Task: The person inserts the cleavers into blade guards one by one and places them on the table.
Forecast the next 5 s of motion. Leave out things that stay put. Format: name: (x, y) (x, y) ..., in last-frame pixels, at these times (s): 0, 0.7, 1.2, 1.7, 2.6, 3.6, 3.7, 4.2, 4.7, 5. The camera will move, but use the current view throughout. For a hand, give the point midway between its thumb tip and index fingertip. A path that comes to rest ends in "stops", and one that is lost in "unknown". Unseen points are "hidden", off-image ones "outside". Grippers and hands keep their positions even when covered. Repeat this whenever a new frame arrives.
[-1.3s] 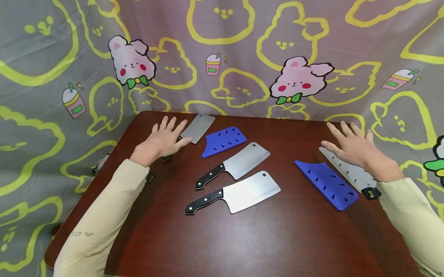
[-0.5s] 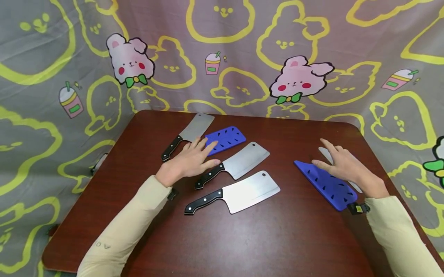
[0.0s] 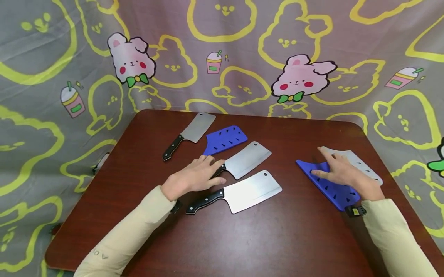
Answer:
steel cleaver with black handle: (240, 195) (240, 195) (241, 196) (241, 196) (238, 187) (234, 145) (230, 142) (234, 143) (236, 145) (237, 146)
blue blade guard: (331, 185) (331, 187) (331, 186) (324, 174) (323, 168) (317, 161) (316, 161) (310, 166) (307, 170) (307, 170)
left hand: (225, 171) (222, 189) (216, 199) (217, 200) (219, 180) (209, 147) (207, 144) (211, 145) stops
right hand: (316, 160) (319, 167) (320, 167) (322, 163) (321, 157) (319, 144) (318, 145) (311, 151) stops

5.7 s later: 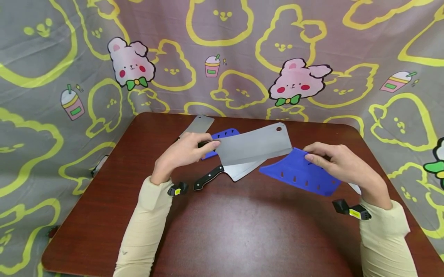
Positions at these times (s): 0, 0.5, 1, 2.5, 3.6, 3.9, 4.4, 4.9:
steel cleaver with black handle: (236, 148) (237, 154) (233, 176) (231, 160) (233, 169) (239, 168) (246, 176) (258, 205)
blue blade guard: (304, 172) (308, 173) (300, 180) (303, 152) (295, 163) (269, 165) (274, 176) (282, 203)
left hand: (212, 148) (211, 154) (213, 172) (209, 158) (215, 164) (223, 166) (232, 178) (237, 203)
right hand: (306, 156) (313, 156) (297, 167) (327, 129) (311, 139) (287, 145) (289, 160) (293, 192)

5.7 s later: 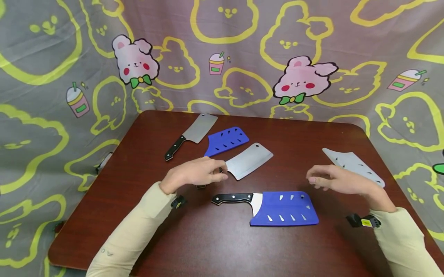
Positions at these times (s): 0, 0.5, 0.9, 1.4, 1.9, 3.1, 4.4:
steel cleaver with black handle: (239, 165) (239, 165) (239, 165) (238, 164) (239, 164) (238, 165) (242, 135)
white blade guard: (355, 167) (355, 167) (355, 167) (351, 169) (345, 163) (338, 149) (334, 141)
left hand: (226, 177) (215, 162) (217, 167) (216, 175) (216, 175) (213, 165) (214, 141)
right hand: (309, 182) (333, 171) (349, 167) (360, 173) (360, 165) (348, 144) (365, 120)

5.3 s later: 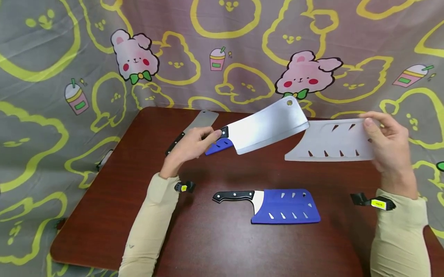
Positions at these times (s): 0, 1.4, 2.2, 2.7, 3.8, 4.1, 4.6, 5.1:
steel cleaver with black handle: (246, 134) (251, 156) (263, 159) (265, 160) (263, 162) (263, 162) (263, 166) (264, 173)
white blade guard: (334, 140) (336, 145) (303, 152) (296, 155) (286, 160) (283, 162) (280, 167) (281, 176)
left hand: (215, 140) (215, 157) (232, 159) (233, 160) (235, 162) (234, 160) (232, 160) (223, 154)
right hand: (364, 119) (363, 120) (323, 127) (316, 130) (299, 140) (299, 146) (297, 155) (305, 148)

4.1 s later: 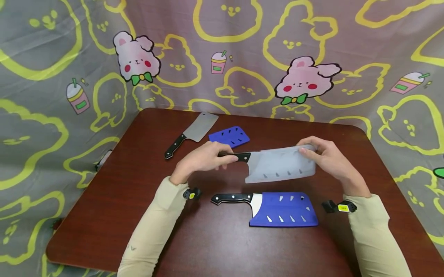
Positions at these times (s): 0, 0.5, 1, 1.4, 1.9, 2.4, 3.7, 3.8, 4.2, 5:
steel cleaver with black handle: (262, 165) (262, 168) (264, 176) stops
steel cleaver with black handle: (194, 132) (194, 132) (194, 132) (194, 132) (194, 132) (195, 133) (195, 135) (195, 135) (200, 131) (216, 130)
white blade guard: (282, 165) (280, 170) (283, 178) stops
blue blade guard: (229, 138) (229, 138) (229, 138) (229, 138) (229, 138) (229, 138) (237, 151) (238, 151) (242, 151) (257, 141)
left hand: (234, 162) (232, 162) (223, 156) (209, 152) (190, 144) (182, 145) (178, 144) (177, 144) (179, 141) (195, 138)
right hand: (298, 149) (296, 158) (304, 151) (286, 155) (260, 149) (243, 145) (246, 146) (246, 147) (250, 148) (269, 136)

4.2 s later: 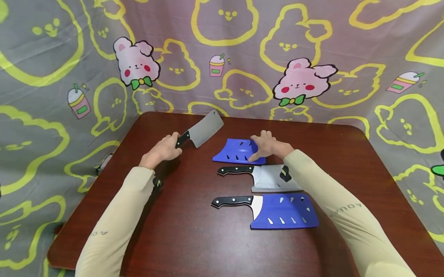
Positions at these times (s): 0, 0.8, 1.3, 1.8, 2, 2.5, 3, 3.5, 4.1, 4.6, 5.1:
steel cleaver with black handle: (199, 133) (215, 132) (222, 126) (224, 123) (226, 125) (229, 128) (229, 128) (234, 128) (234, 145) (234, 152) (242, 152)
blue blade guard: (241, 152) (255, 141) (281, 136) (302, 132) (303, 131) (303, 131) (302, 130) (307, 129) (310, 134) (304, 139) (301, 140)
left hand: (179, 143) (194, 140) (200, 136) (197, 136) (198, 137) (202, 139) (203, 138) (205, 140) (204, 151) (205, 157) (211, 155)
right hand: (249, 149) (267, 137) (298, 122) (325, 115) (327, 114) (330, 114) (329, 114) (335, 113) (336, 113) (326, 115) (323, 115)

